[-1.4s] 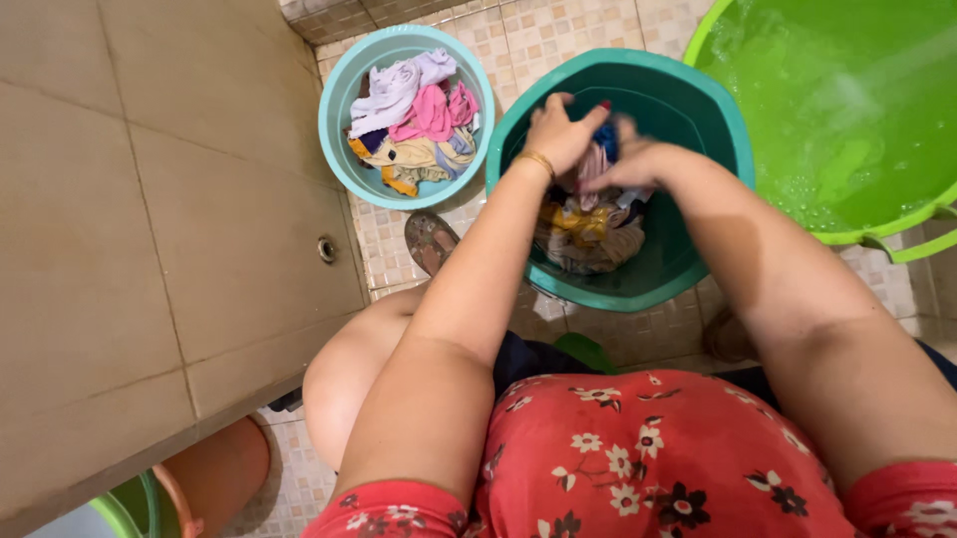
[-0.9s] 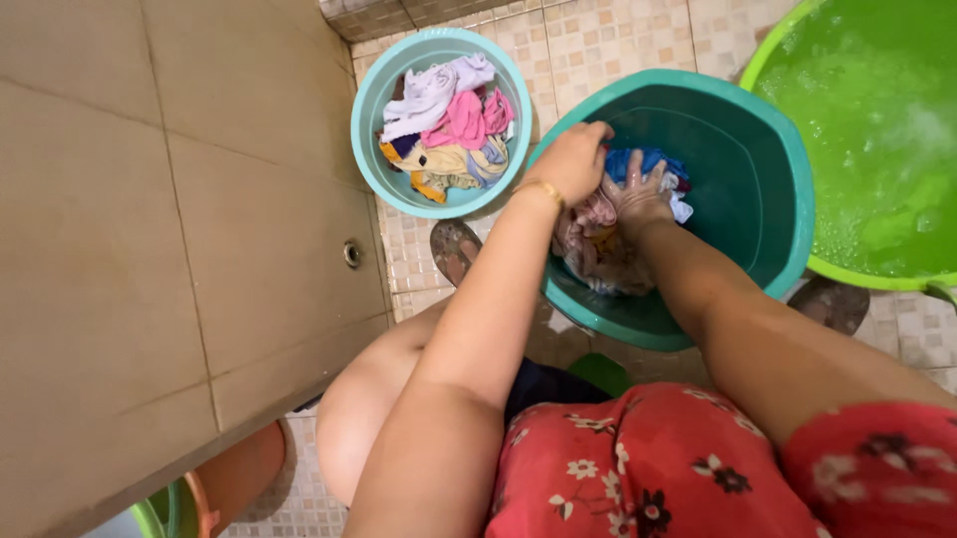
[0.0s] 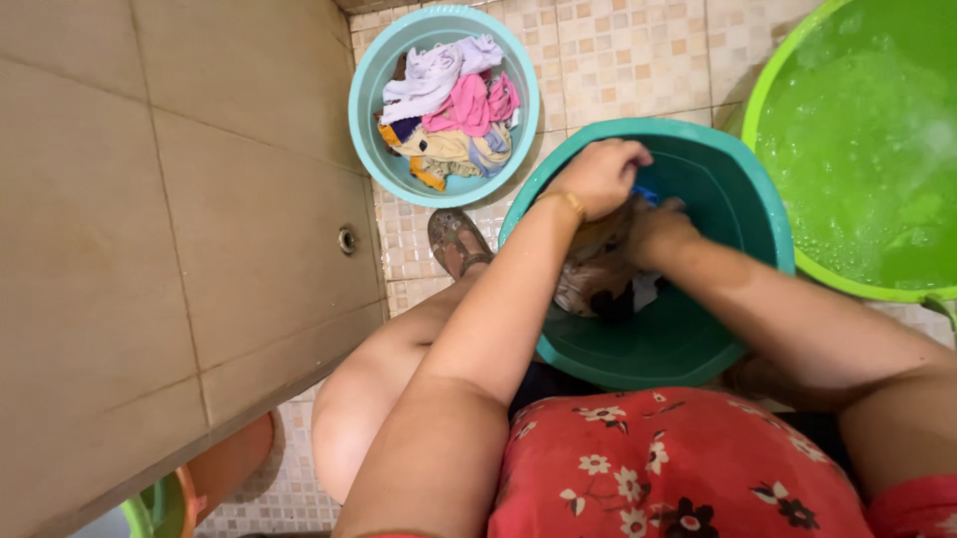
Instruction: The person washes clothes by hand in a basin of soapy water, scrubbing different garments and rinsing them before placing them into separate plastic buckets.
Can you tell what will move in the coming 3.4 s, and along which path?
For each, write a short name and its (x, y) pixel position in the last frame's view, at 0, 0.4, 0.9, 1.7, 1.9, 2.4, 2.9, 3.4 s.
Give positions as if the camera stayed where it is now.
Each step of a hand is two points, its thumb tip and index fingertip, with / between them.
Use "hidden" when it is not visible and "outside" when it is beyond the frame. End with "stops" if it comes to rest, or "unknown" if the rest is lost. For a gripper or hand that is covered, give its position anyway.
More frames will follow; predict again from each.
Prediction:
teal plastic bucket: (646, 254) (661, 244) (675, 218) (678, 195) (657, 154) outside outside outside
bundle of wet blue, white and brown clothes: (606, 254) (605, 241) (610, 228) (609, 262) (605, 107) stops
left hand: (635, 161)/(651, 154) (598, 145)/(601, 101) (581, 133)/(586, 97) (562, 118)/(560, 80) (528, 95)/(520, 61) (501, 43)/(476, 26) (537, 67)/(519, 55) (497, 134)/(479, 107)
right hand: (615, 247)/(645, 195) (610, 225)/(649, 197) (630, 192)/(662, 152) (672, 252)/(673, 228) (620, 294)/(630, 253) (652, 152)/(658, 123) (607, 65)/(615, 37) (566, 172)/(566, 131)

